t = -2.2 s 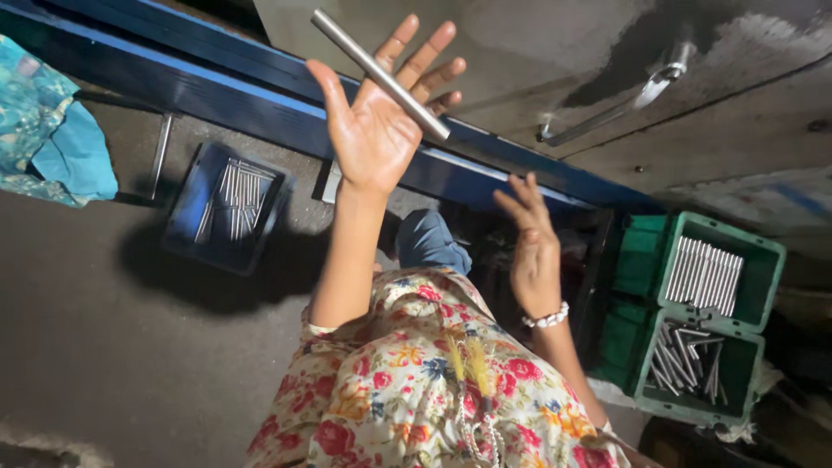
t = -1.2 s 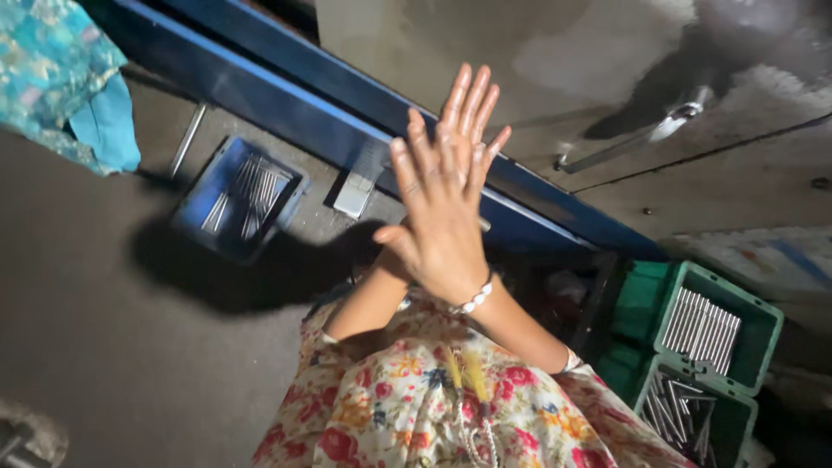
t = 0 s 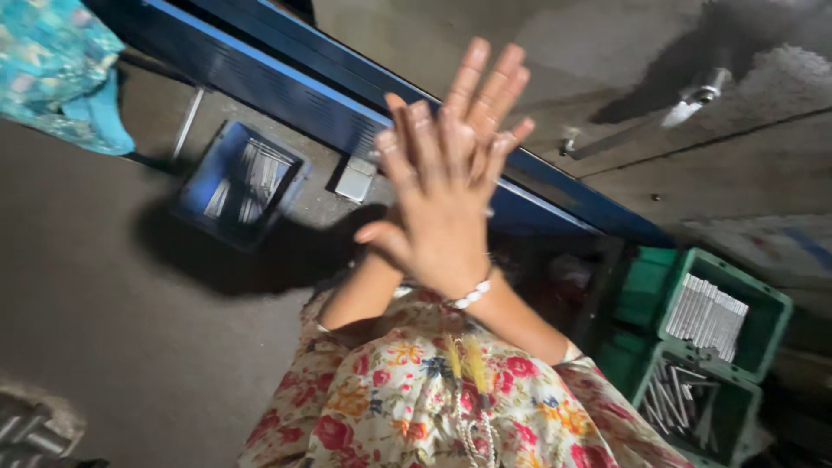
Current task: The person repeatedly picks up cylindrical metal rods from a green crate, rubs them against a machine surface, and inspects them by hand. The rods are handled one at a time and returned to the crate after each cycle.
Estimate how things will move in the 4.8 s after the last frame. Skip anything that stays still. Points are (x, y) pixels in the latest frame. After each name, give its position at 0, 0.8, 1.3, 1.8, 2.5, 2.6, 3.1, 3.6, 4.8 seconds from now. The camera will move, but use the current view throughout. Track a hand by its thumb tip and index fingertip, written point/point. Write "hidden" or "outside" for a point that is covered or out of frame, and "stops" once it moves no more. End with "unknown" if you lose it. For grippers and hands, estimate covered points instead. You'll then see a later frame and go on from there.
steel rod: (432, 183) (410, 180) (487, 192) (598, 207) (597, 164) (597, 157) (596, 124) hidden hidden
sliding machine door with handle: (578, 65) (578, 65) (578, 65) (578, 65) outside outside outside outside outside
left hand: (383, 106)/(479, 55) (374, 109)/(400, 47) (479, 133)/(486, 144) (615, 112)/(590, 125) (659, 103)/(640, 105) (662, 95)/(644, 99) (678, 88)/(669, 89) (677, 94)/(666, 97) (673, 106)/(661, 110)
right hand: (354, 232)/(390, 132) (410, 187)/(408, 162) (496, 192)/(482, 187) (596, 182)/(592, 187) (616, 78)/(644, 89) (622, 73)/(649, 85) (633, 62)/(659, 77) (631, 64)/(647, 88) (626, 80)/(644, 99)

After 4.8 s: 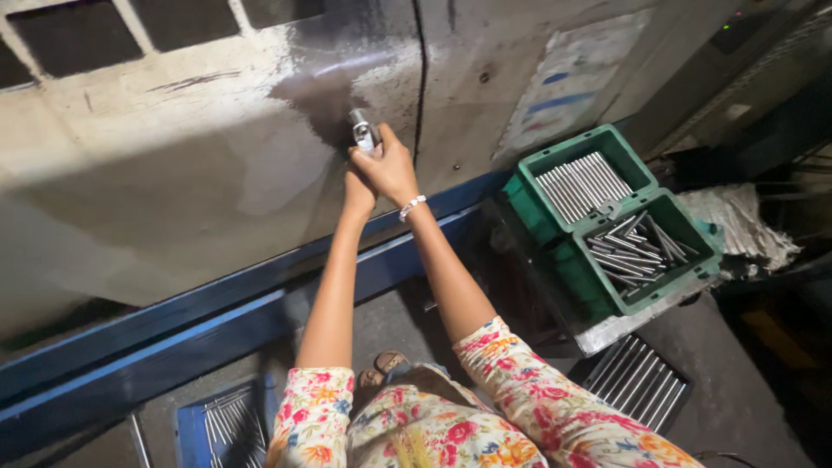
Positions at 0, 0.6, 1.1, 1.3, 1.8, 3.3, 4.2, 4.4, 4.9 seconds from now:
sliding machine door with handle: (202, 143) (177, 156) (185, 127) (187, 129) (173, 137) (199, 134) (227, 134) stops
left hand: (387, 134)/(389, 138) (392, 133)/(391, 140) (393, 140)/(391, 148) (397, 144)/(393, 148) (402, 140)/(399, 143) (391, 139)/(384, 146) (380, 154)/(378, 166) (379, 152)/(376, 165) (377, 149)/(373, 178)
right hand: (350, 148)/(374, 143) (358, 148)/(378, 143) (357, 153)/(380, 146) (359, 156)/(383, 147) (361, 151)/(384, 143) (354, 154)/(379, 146) (348, 169)/(368, 156) (347, 167)/(367, 154) (372, 161)/(371, 158)

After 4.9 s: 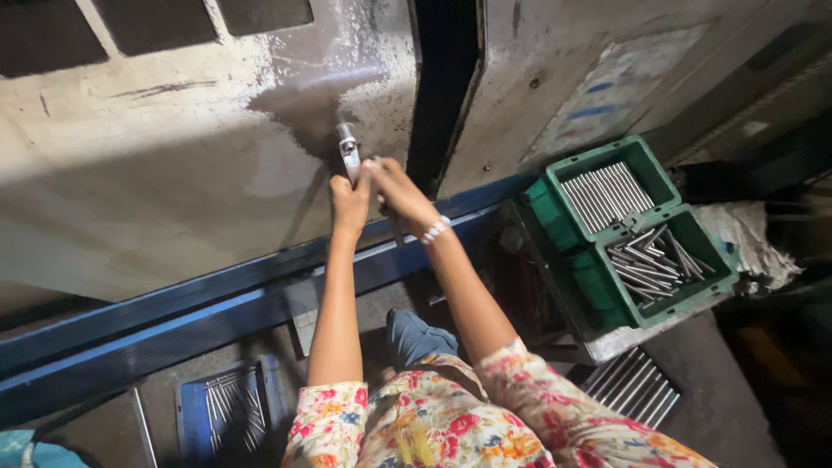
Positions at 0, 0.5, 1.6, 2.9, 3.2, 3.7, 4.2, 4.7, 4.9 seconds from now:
steel rod: (391, 214) (437, 264) (432, 305) (444, 263) (450, 280) (460, 295) (424, 292) (427, 300) (430, 274)
sliding machine door with handle: (189, 149) (198, 156) (189, 151) (215, 183) (242, 214) (243, 224) (229, 245) (207, 258) (180, 265)
left hand: (371, 152)/(366, 181) (371, 167)/(366, 195) (375, 172)/(369, 201) (376, 174)/(371, 197) (381, 172)/(374, 200) (378, 175)/(370, 206) (364, 197)/(359, 229) (337, 232)/(342, 251) (302, 251)/(309, 268)
right hand: (366, 165)/(365, 161) (432, 224)/(423, 216) (415, 269)/(409, 263) (465, 254)/(469, 247) (472, 262)/(465, 255) (479, 269)/(461, 268) (448, 267)/(438, 264) (442, 271)/(428, 267) (438, 244)/(420, 243)

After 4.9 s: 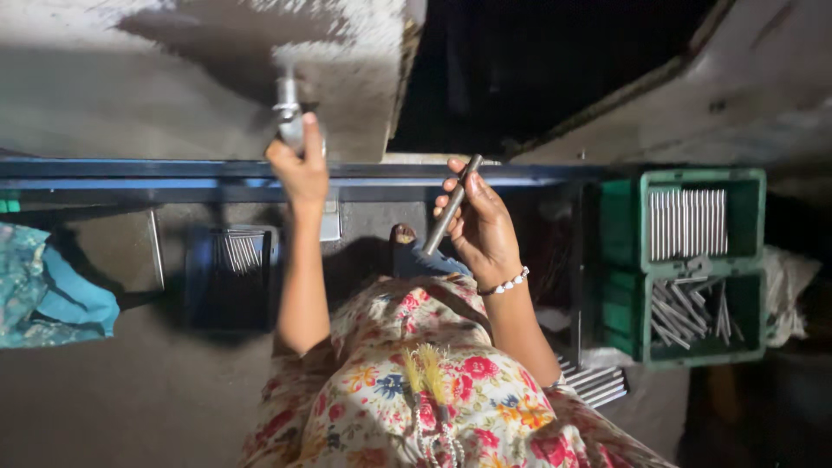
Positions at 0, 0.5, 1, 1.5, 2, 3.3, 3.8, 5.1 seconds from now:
steel rod: (451, 205) (430, 189) (446, 201) (495, 223) (539, 191) (551, 129) (585, 212) (539, 228)
sliding machine door with handle: (156, 78) (122, 76) (230, 50) (331, 45) (345, 68) (345, 68) (345, 68) (353, 14)
left hand: (312, 117)/(316, 140) (291, 124)/(296, 142) (426, 135)/(416, 159) (499, 162)/(486, 160) (459, 228)/(454, 176) (483, 138)/(478, 114) (485, 164)/(487, 146) (510, 152)/(504, 143)
right hand: (476, 176)/(454, 165) (441, 151)/(421, 144) (465, 171)/(450, 158) (524, 202)/(512, 186) (583, 190)/(572, 177) (588, 132)/(595, 119) (625, 188)/(607, 182) (554, 199)/(535, 181)

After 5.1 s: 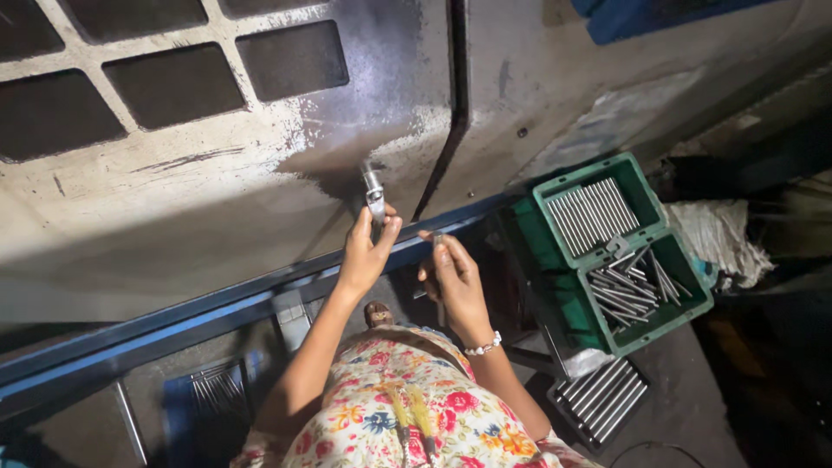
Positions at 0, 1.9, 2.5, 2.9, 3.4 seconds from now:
steel rod: (439, 277) hidden hidden outside hidden
sliding machine door with handle: (214, 169) (368, 190) (491, 118) (553, 77) (471, 72)
left hand: (397, 221)/(390, 216) (409, 183)/(415, 199) (527, 111)/(523, 122) (593, 66)/(576, 74) (505, 63)/(492, 73)
right hand: (440, 248)/(422, 238) outside unknown

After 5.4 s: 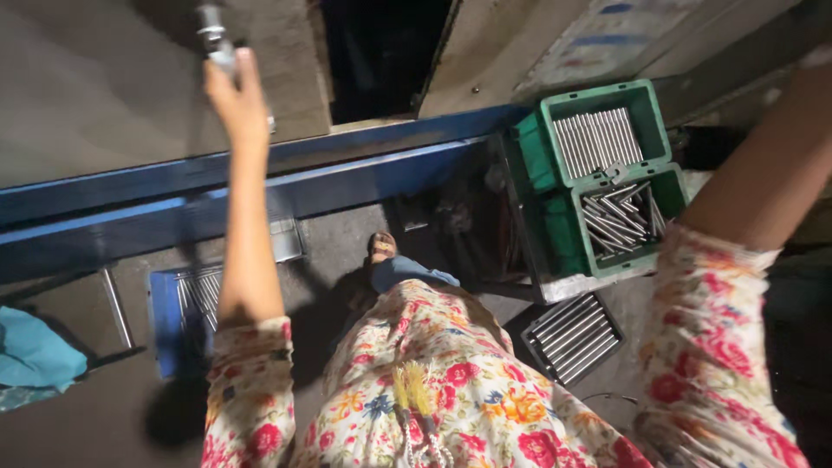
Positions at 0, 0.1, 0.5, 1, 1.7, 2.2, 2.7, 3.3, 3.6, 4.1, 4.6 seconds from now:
steel rod with machined end: hidden hidden (511, 159) (492, 186) (465, 215) (466, 194) (522, 254) (535, 196) (625, 118) (602, 147) hidden
sliding machine door with handle: (137, 85) (165, 74) (292, 44) (441, 10) stops
left hand: (240, 30)/(237, 36) (305, 31)/(300, 37) (398, 45)/(377, 36) (436, 238)/(429, 223) (451, 236)/(453, 226) (519, 175)/(504, 142) (557, 238)/(552, 194) (489, 222)/(473, 172) (427, 219)/(421, 187) (430, 229)/(429, 215) (421, 238)/(426, 221)

